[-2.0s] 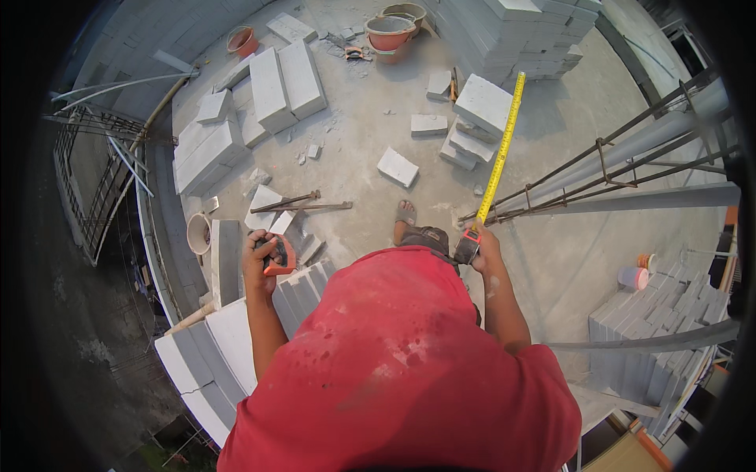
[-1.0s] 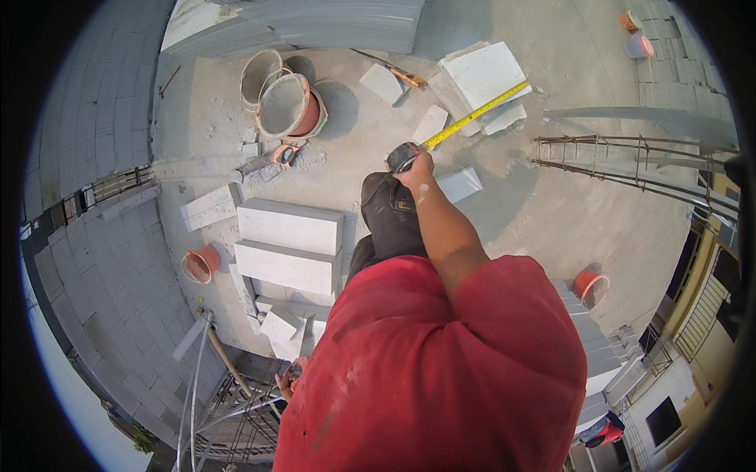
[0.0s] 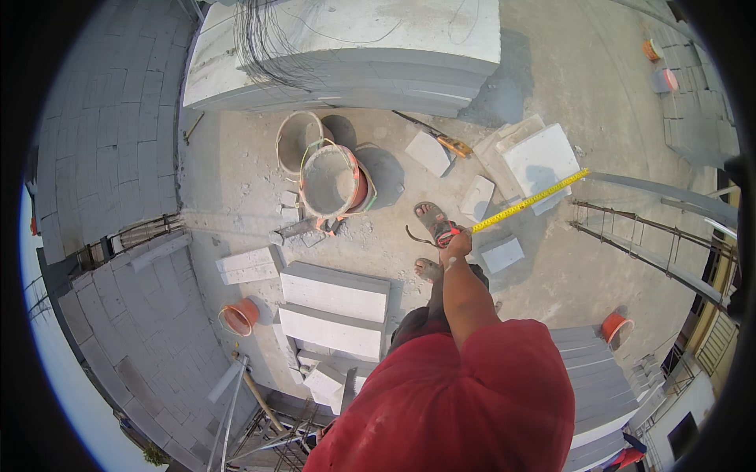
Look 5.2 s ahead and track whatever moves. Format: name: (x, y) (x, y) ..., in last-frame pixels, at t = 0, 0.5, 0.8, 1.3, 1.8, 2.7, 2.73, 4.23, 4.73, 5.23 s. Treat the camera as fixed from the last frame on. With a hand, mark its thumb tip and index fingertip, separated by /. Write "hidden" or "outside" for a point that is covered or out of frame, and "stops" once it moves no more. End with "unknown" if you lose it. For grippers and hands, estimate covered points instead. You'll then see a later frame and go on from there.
red and black tape measure: (448, 235) (522, 229) (533, 244) (480, 224) (501, 251) (481, 289) (477, 287) hidden (133, 220) (156, 264)
coarse-toothed hand saw with orange handle: (350, 369) (350, 329) (369, 332) (384, 373) (401, 365) (391, 377) (390, 378) (224, 302) (195, 293) (160, 281)
left hand: (324, 423)/(317, 417) (349, 352)/(341, 344) (365, 342)/(360, 331) (393, 375)/(389, 365) (407, 366)/(401, 355) (402, 380)/(393, 372) (400, 381)/(390, 374) (227, 299)/(234, 302) (189, 287)/(195, 284) (145, 269)/(156, 267)
right hand: (469, 229)/(458, 225) (548, 214)/(535, 202) (567, 230)/(557, 209) (491, 197)/(469, 183) (514, 231)/(482, 227) (480, 273)/(463, 279) (474, 271)/(459, 278) (203, 183)/(207, 189) (128, 221)/(133, 226) (157, 274)/(164, 273)

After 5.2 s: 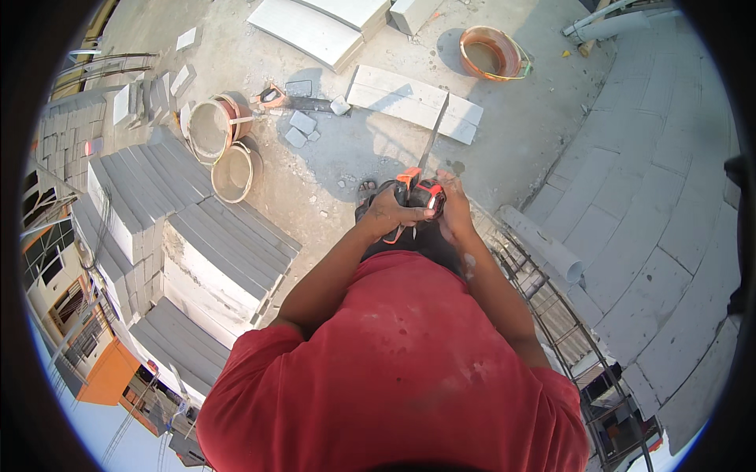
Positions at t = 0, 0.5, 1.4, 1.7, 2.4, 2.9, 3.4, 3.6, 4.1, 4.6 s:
red and black tape measure: (428, 198) (379, 242) (358, 201) (358, 204) (361, 192) (361, 197) (363, 198) (366, 194) stops
coarse-toothed hand saw with orange handle: (423, 159) (340, 225) (328, 182) (328, 193) (331, 184) stops
long white concrete block with a lengthwise groove: (413, 103) (413, 103) (403, 96) (403, 106) (395, 119) (404, 105) (407, 97) (408, 98) stops
left hand: (423, 210)/(415, 192) (383, 250)/(363, 238) (364, 203)/(345, 202) (364, 207)/(347, 206) (366, 194)/(348, 191) (365, 199)/(349, 198) (368, 198)/(353, 200) (370, 195)/(354, 195) (371, 195)/(354, 191) (375, 201)/(356, 199)
right hand: (441, 183)/(438, 173) (391, 229)/(390, 222) (431, 102)/(436, 78) (429, 114)/(430, 94) (419, 127)/(423, 101) (425, 106)/(428, 83) (430, 95)/(435, 77) (426, 99)/(433, 81) (408, 120)/(420, 100) (435, 129)/(429, 112)

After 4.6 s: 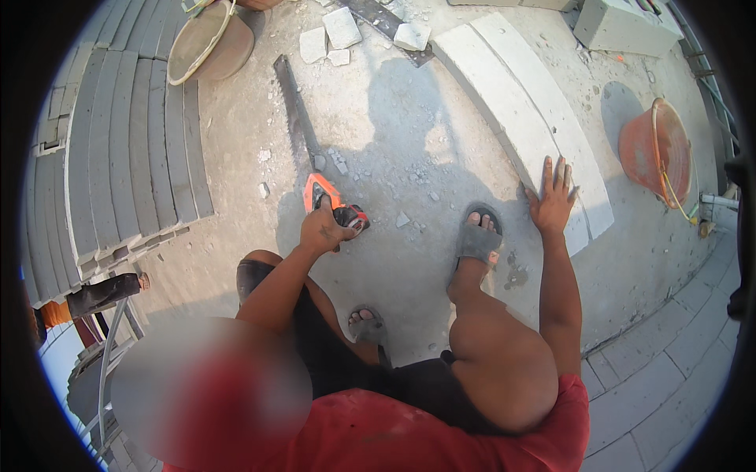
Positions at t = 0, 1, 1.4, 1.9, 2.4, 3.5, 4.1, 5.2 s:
red and black tape measure: (351, 218) (316, 228) (323, 224) (324, 224) (316, 223) (454, 251) (337, 230) (342, 210)
coarse-toothed hand saw with orange handle: (305, 144) (280, 148) (287, 156) (288, 165) (270, 164) stops
long white concrete block with a lengthwise groove: (529, 122) (509, 145) (493, 158) (491, 157) (493, 153) (489, 159) stops
left hand: (353, 232)/(327, 204) (319, 243)/(294, 226) (323, 234)/(302, 216) (324, 229)/(301, 220) (296, 214)/(289, 229) (475, 273)/(485, 225) (342, 251)/(356, 220) (353, 227)/(363, 203)
right hand: (531, 191)/(550, 157) (468, 119)/(500, 93) (444, 139)/(466, 108) (541, 186)/(577, 190) (539, 183)/(574, 181) (476, 238)/(481, 242) (618, 208)/(617, 211) (613, 202)/(613, 204)

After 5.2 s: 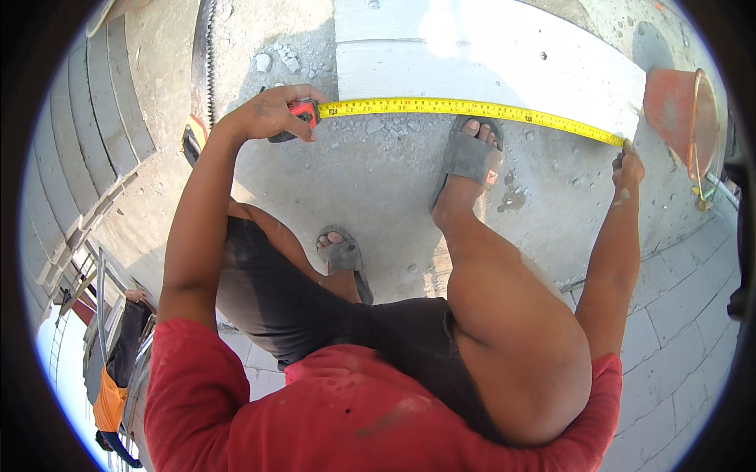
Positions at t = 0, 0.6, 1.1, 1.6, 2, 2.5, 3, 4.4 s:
red and black tape measure: (295, 117) (307, 119) (314, 113) (313, 112) (307, 109) (306, 113) (304, 112) (297, 115)
left hand: (307, 141)/(321, 107) (327, 114)/(332, 106) (335, 106)/(338, 107) (337, 108)/(336, 106) (335, 102)/(331, 99) (339, 104)/(337, 99) (338, 101)/(335, 98) (334, 98)/(332, 98)
right hand: (627, 140)/(625, 142) (549, 127)/(554, 120) (525, 121)/(529, 115) (534, 117)/(538, 114) (540, 116)/(544, 114) (536, 118)/(538, 111) (537, 113)/(535, 106) (534, 111)/(535, 106)

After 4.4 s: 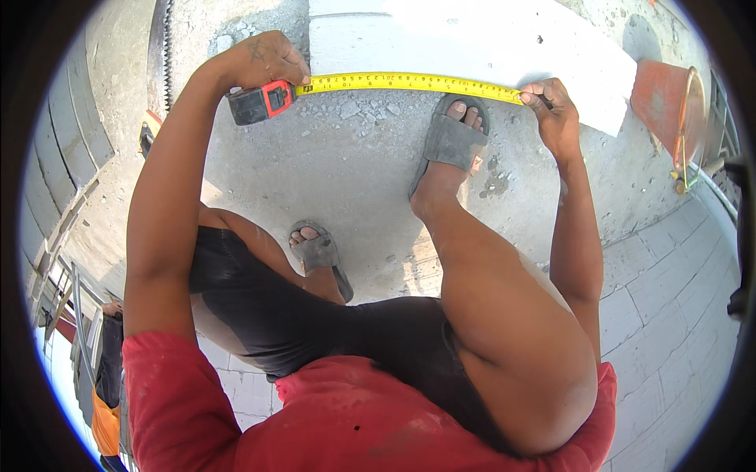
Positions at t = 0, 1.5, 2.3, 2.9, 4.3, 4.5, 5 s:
red and black tape measure: (262, 101) outside outside outside (208, 85) (259, 136) (205, 140)
coarse-toothed hand saw with orange handle: (158, 77) (158, 77) (158, 77) (158, 77) (158, 77) (158, 77) (164, 45)
left hand: (305, 80)/(302, 80) outside outside outside (253, 45)/(278, 46) (276, 128)/(311, 90) (190, 108)/(162, 97)
right hand: (523, 95)/(524, 90) (540, 8)/(538, 6) (542, 8)/(540, 8) (540, 6)/(540, 7) outside (348, 51)/(349, 22) (497, 113)/(521, 98)

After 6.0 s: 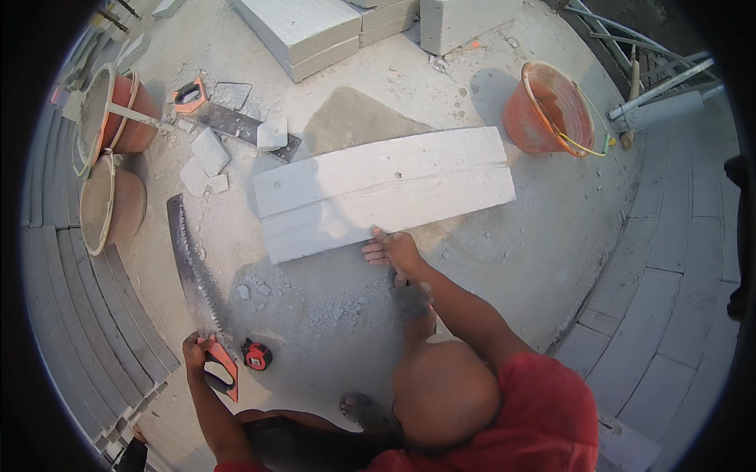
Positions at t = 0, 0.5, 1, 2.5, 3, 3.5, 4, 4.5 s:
coarse-toothed hand saw with orange handle: (198, 289) (294, 212) (449, 161) (402, 207) (400, 213) (405, 245) (398, 243) (397, 215)
long white concrete block with a lengthwise groove: (387, 192) (383, 173) stops
left hand: (210, 337)/(204, 344) (330, 296)/(312, 298) (454, 215)/(438, 210) (381, 130)/(348, 116) stops
right hand: (373, 228)/(371, 242) (380, 305)/(390, 267) (424, 281)/(441, 255) (406, 289)/(415, 290) (402, 299)/(411, 292) (416, 334)/(424, 326) (413, 328)/(415, 322) (416, 293)/(416, 289)

